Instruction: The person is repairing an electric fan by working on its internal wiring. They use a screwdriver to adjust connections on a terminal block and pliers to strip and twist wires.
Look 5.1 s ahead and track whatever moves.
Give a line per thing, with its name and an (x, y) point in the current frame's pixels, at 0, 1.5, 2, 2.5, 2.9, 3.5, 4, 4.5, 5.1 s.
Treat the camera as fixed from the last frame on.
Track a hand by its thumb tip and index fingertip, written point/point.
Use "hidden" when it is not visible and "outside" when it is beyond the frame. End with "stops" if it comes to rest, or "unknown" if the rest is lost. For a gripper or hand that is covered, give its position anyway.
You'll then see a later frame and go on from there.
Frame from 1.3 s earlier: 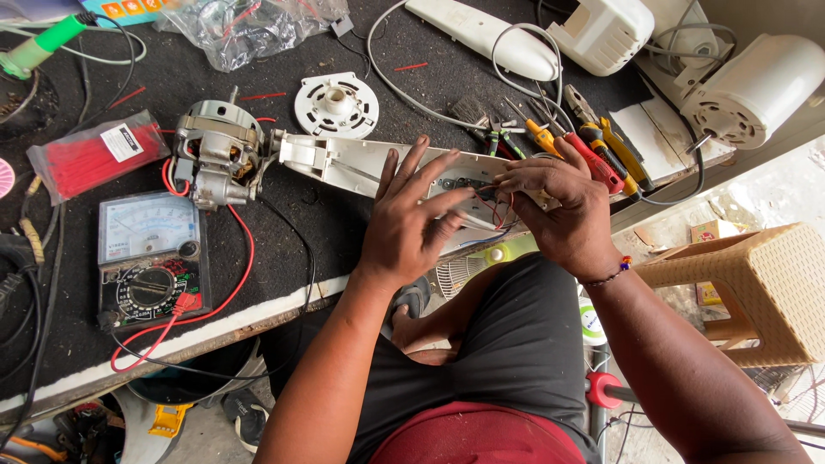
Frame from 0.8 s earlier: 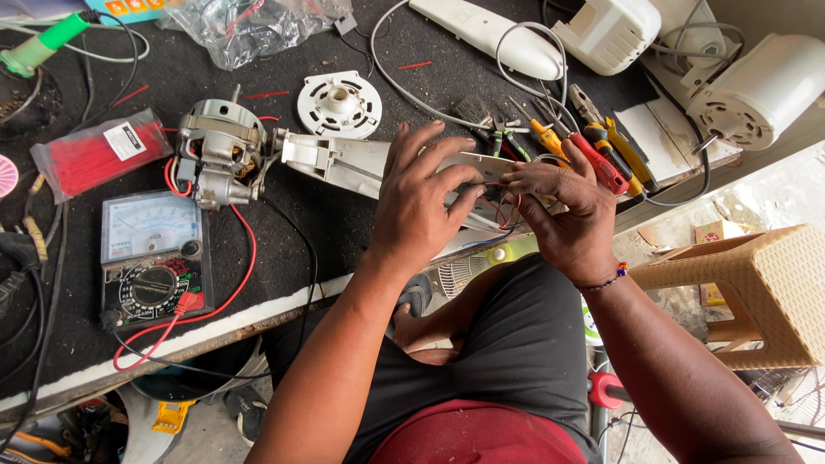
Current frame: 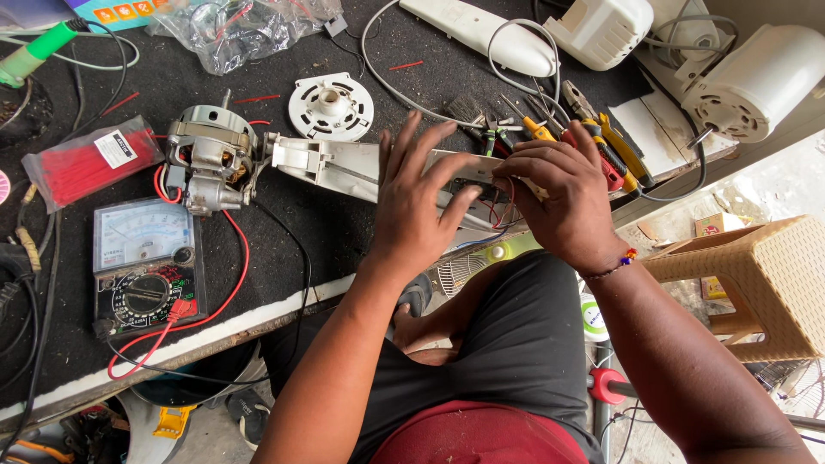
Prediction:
left hand: (478, 186)/(474, 165) (478, 232)/(468, 188) stops
right hand: (494, 179)/(497, 171) (483, 177)/(483, 173) (481, 179)/(484, 171) (482, 180)/(485, 173) (481, 181)/(485, 177) (484, 183)/(483, 175) (484, 183)/(489, 182) stops

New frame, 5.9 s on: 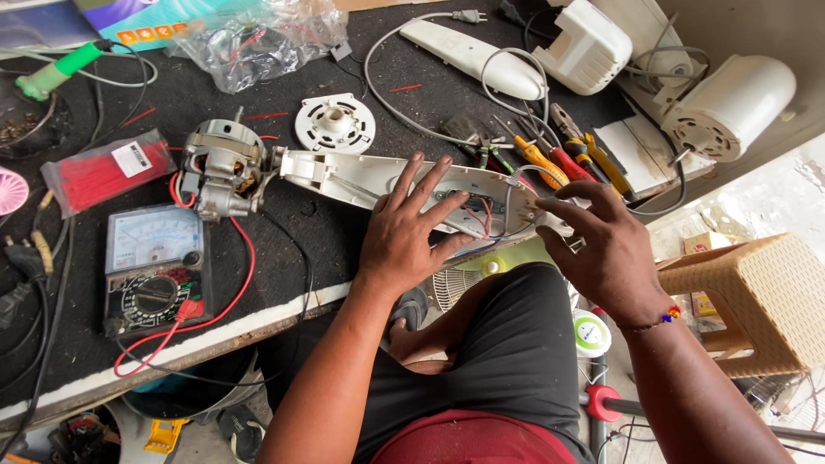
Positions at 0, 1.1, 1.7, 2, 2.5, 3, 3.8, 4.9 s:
left hand: (474, 239)/(467, 196) (457, 234)/(471, 229) (453, 220)/(465, 200) (455, 221)/(465, 207) (453, 220)/(461, 208) (450, 212)/(451, 199) (491, 205)/(492, 180) (473, 232)/(486, 204)
right hand: (545, 227)/(541, 201) (503, 199)/(493, 190) (537, 247)/(543, 237) (538, 237)/(522, 225) (506, 211)/(497, 198) (499, 197)/(489, 185) (502, 199)/(501, 191) (502, 193)/(500, 188)

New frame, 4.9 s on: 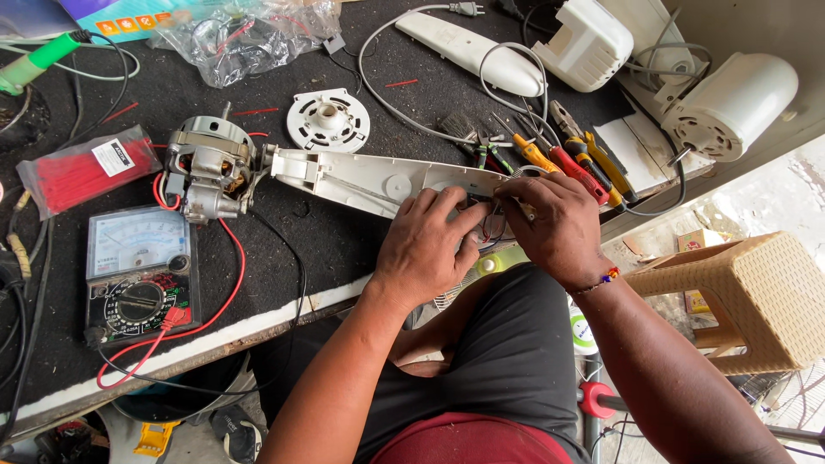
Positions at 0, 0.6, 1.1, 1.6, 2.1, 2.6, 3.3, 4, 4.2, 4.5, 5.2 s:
right hand: (502, 195)/(500, 190) (496, 199)/(494, 192) (490, 197)/(485, 190) (496, 201)/(486, 195) (495, 200)/(492, 197) (499, 198)/(494, 195) (503, 201)/(501, 200) (498, 200)/(497, 201) (493, 197)/(498, 201) (481, 195)/(491, 202) (491, 201)/(496, 202)

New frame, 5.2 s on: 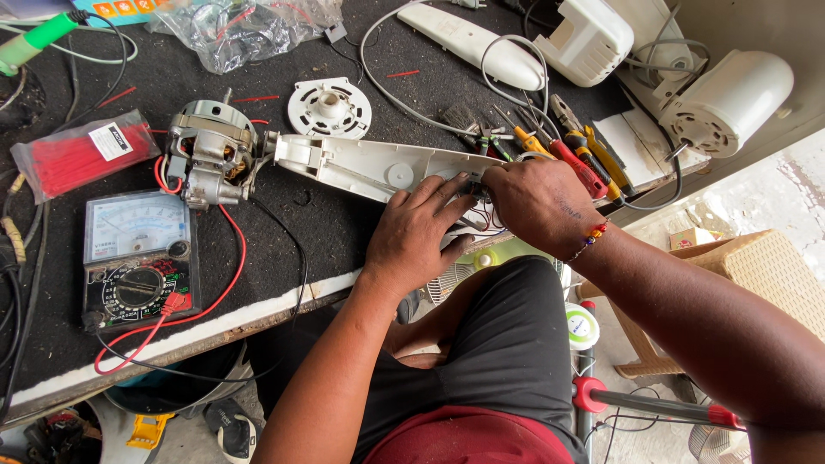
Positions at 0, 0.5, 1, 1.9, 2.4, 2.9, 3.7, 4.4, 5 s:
thin coloured fan wires: (483, 215) (482, 217) (491, 220) (511, 227) (506, 225) (517, 227) (513, 210) (523, 214) (517, 217)
left hand: (468, 237)/(478, 198) (469, 238)/(477, 200) (485, 240)/(477, 203) (517, 233)/(512, 229) (484, 226)/(472, 203) (506, 228)/(512, 217) (508, 216)/(516, 194) (513, 221)/(511, 196) (511, 219)/(507, 198)
right hand: (493, 191)/(498, 192) (491, 198)/(496, 196) (551, 237)/(546, 194) (535, 222)/(528, 210) (540, 222)/(539, 213) (542, 226)/(534, 215) (525, 212)/(525, 204) (538, 220)/(534, 202) (532, 224)/(534, 212)

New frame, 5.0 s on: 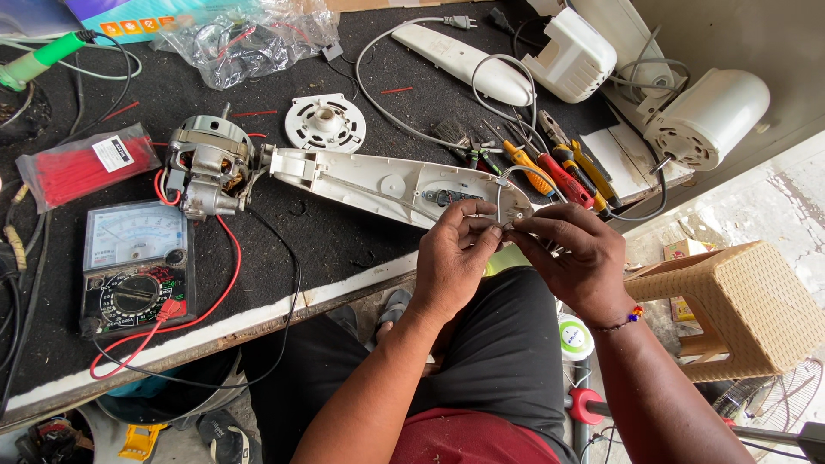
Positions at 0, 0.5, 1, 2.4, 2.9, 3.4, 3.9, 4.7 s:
thin coloured fan wires: (501, 227) (508, 230) (511, 238) (509, 231) (511, 235) stops
left hand: (496, 229)/(493, 209) (505, 238)/(509, 218) (508, 241)/(513, 234) (504, 233)/(505, 228) (505, 236)/(507, 234) (513, 239)/(513, 235) (521, 242)/(515, 239) (510, 233)/(509, 230)
right hand: (515, 234)/(517, 222) (521, 240)/(519, 234) (517, 245)/(524, 241) (520, 234)/(520, 221) (522, 242)/(518, 236) (535, 237)/(515, 240) (550, 262)/(526, 233) (534, 240)/(535, 219)

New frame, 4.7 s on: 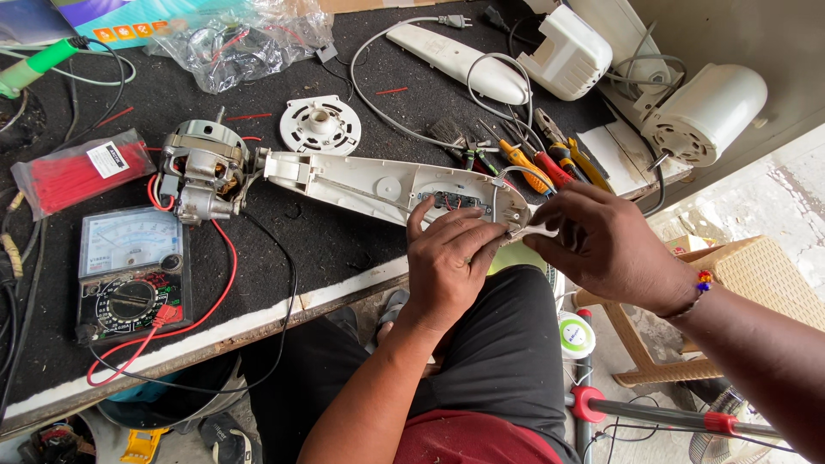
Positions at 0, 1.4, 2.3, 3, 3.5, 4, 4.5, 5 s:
thin coloured fan wires: (511, 235) (505, 228) (489, 226) (478, 221) (499, 229) stops
small translucent wire connector cap: hidden hidden hidden (503, 118) (552, 212) (541, 224) (543, 221) (524, 226)
left hand: (506, 233)/(505, 230) (506, 232)/(501, 226) (489, 228)/(490, 222) (480, 219)/(480, 216) (496, 232)/(503, 229) (497, 232)/(505, 222) (500, 232)/(497, 228) (501, 236)/(500, 231)
right hand: (530, 240)/(531, 219) (521, 229)/(503, 214) (525, 120)/(520, 115) (483, 132)/(492, 120) (568, 215)/(563, 203) (553, 227)/(538, 206) (551, 224)/(543, 209) (533, 227)/(537, 214)

